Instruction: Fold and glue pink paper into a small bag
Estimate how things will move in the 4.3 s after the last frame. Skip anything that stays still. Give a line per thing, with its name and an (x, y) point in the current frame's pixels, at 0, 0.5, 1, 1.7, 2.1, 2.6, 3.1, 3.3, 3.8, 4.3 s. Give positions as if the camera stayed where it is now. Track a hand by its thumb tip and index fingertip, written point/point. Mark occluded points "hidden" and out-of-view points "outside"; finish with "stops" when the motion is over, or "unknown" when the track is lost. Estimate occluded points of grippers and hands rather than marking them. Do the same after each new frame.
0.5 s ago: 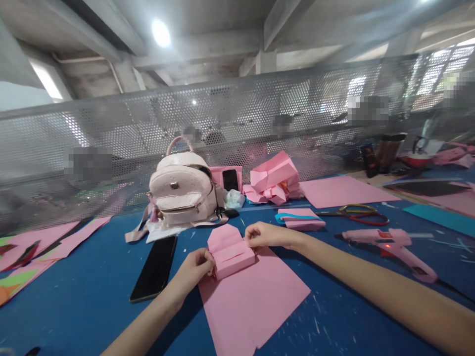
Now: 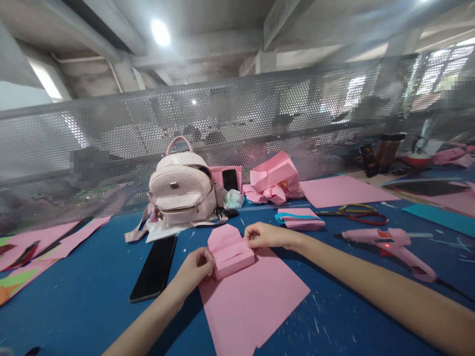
left hand: (217, 264)/(211, 265) (218, 261)/(214, 254) (221, 263)/(220, 256) (221, 261)/(218, 259) (220, 261)/(223, 265) (211, 255)/(217, 258) (222, 264)/(225, 262) (223, 267)/(224, 262) (221, 269)/(223, 267) (220, 269)/(224, 265)

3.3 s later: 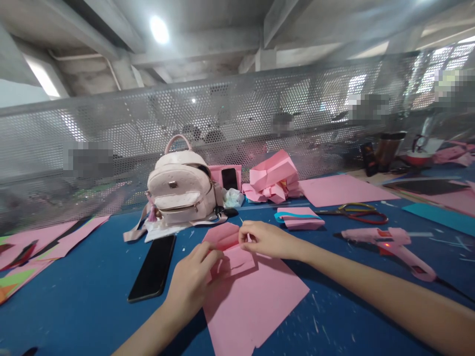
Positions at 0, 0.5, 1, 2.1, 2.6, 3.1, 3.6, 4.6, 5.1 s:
small pink paper bag: (230, 250) (231, 250) (231, 249) (228, 250) (228, 250) (228, 250) (230, 249) (228, 241) (228, 240)
left hand: (222, 266)/(223, 262) (220, 268)/(221, 266) (219, 269)/(222, 265) (217, 272)/(231, 267) (219, 271)/(231, 262) (231, 278)/(235, 255) (220, 271)/(222, 239) (214, 260)/(224, 251) (213, 259)/(223, 249)
right hand: (245, 245)/(245, 247) (245, 245)/(244, 248) (246, 246)/(242, 248) (234, 257)/(234, 256) (237, 259)/(236, 256) (241, 261)/(239, 262) (240, 257)/(242, 258) (240, 252)/(235, 250) (235, 254)/(232, 248)

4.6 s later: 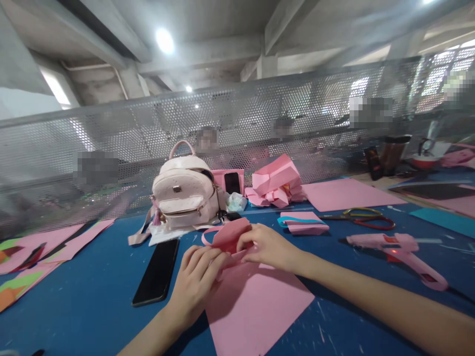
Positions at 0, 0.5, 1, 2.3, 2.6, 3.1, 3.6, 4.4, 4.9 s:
small pink paper bag: (232, 246) (231, 245) (232, 245) (234, 247) (235, 247) (235, 249) (235, 249) (233, 254) (232, 256)
left hand: (217, 265)/(227, 255) (216, 263)/(226, 254) (221, 267)/(229, 257) (226, 277)/(237, 268) (225, 276)/(236, 267) (227, 278)/(236, 268) (227, 276)/(234, 264) (236, 280)/(213, 236) (235, 285)/(213, 237)
right hand: (243, 257)/(238, 255) (238, 259)/(235, 253) (238, 266)/(237, 262) (231, 279)/(234, 278) (232, 280)/(235, 279) (233, 279)/(235, 279) (241, 272)/(243, 274) (232, 260)/(231, 262) (241, 277)/(238, 271)

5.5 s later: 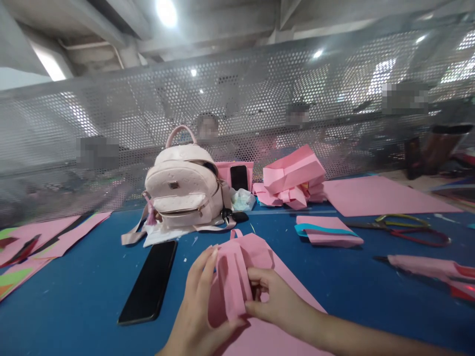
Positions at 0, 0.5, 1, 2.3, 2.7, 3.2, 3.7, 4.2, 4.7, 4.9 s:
small pink paper bag: (237, 275) (240, 279) (241, 278) (242, 277) (245, 281) (245, 283) (245, 283) (245, 286) stops
left hand: (240, 311)/(215, 254) (243, 314)/(223, 263) (243, 312)/(225, 265) (239, 302)/(230, 268) (239, 303)/(238, 275) (241, 305)/(238, 277) (240, 305)/(234, 273) (235, 303)/(233, 276) (241, 305)/(234, 275) (243, 309)/(233, 275)
right hand: (249, 312)/(237, 298) (255, 310)/(243, 306) (252, 304)/(241, 298) (245, 294)/(238, 291) (242, 293)/(234, 286) (239, 286)/(230, 275) (243, 268)/(240, 266) (245, 264)/(243, 265) (245, 270)/(245, 273) (246, 270)/(245, 273)

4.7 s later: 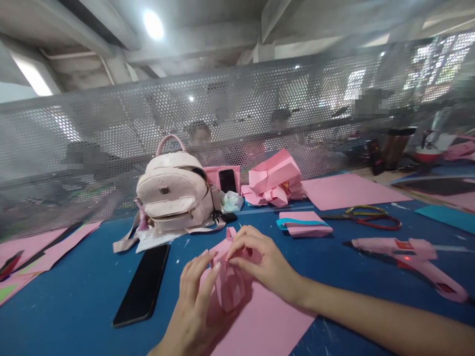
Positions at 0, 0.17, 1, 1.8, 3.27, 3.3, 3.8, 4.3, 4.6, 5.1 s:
small pink paper bag: (229, 273) (229, 273) (222, 257) (222, 264) (235, 273) (235, 274) (236, 272) (228, 267) stops
pink hot glue gun: (407, 254) (407, 254) (407, 254) (407, 254) (407, 254) (407, 254) (351, 243) (260, 238) (267, 235) (263, 244)
left hand: (228, 292)/(219, 263) (230, 295)/(218, 263) (221, 285)/(194, 244) (223, 292)/(200, 250) (226, 291)/(225, 269) (226, 291)/(225, 270) (230, 297)/(229, 269) (222, 288)/(221, 266) stops
right hand: (228, 258)/(228, 261) (229, 258)/(229, 260) (227, 275)/(230, 285) (228, 266)/(231, 272) unknown

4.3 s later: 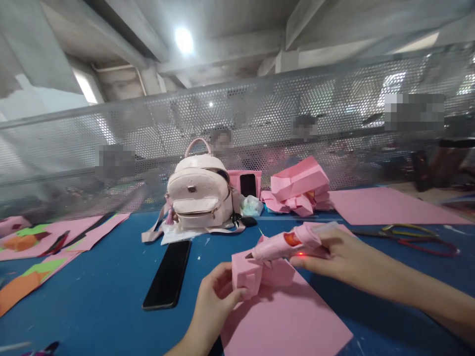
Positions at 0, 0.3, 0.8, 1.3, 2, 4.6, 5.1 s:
pink hot glue gun: (295, 244) (299, 242) (297, 250) (297, 254) (297, 252) (302, 247) (302, 252)
right hand: (293, 259)/(286, 257) (303, 259)/(287, 253) (298, 265)/(297, 274) (298, 268)/(297, 272) (297, 264)/(302, 277) (306, 263)/(306, 264) (302, 261)/(310, 266)

